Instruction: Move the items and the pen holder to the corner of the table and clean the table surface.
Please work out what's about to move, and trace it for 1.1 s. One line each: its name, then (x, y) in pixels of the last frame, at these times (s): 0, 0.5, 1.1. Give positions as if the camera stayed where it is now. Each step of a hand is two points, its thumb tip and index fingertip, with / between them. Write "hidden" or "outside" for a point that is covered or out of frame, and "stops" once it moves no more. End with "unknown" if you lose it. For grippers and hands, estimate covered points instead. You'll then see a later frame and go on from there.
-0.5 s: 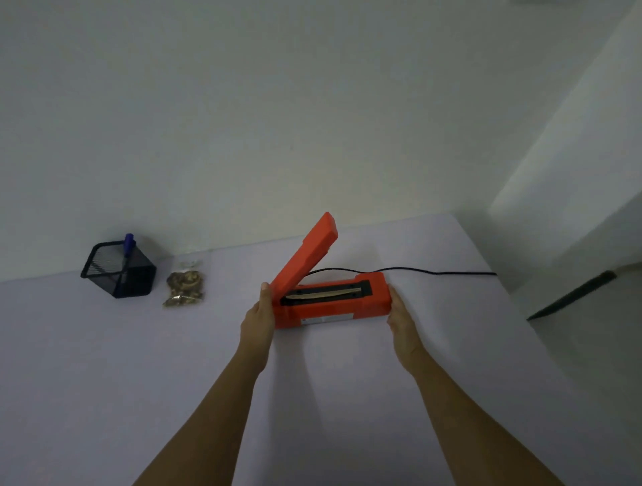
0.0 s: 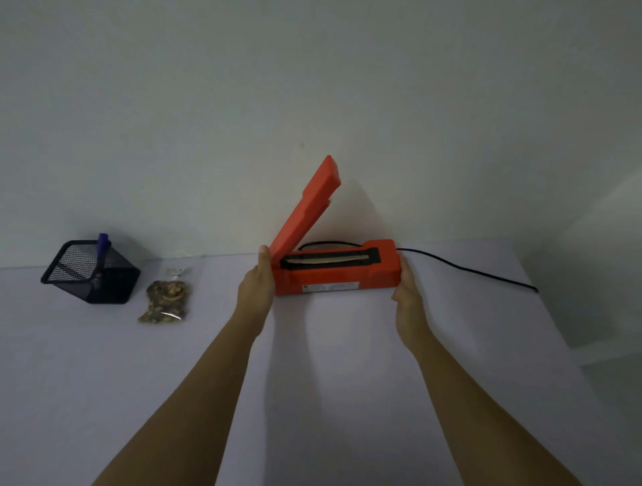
left hand: (259, 247)/(273, 269) (297, 269)/(289, 238) (304, 255)/(302, 246)
right hand: (392, 296)/(396, 258) (397, 294)/(397, 259) (411, 280)/(417, 241)

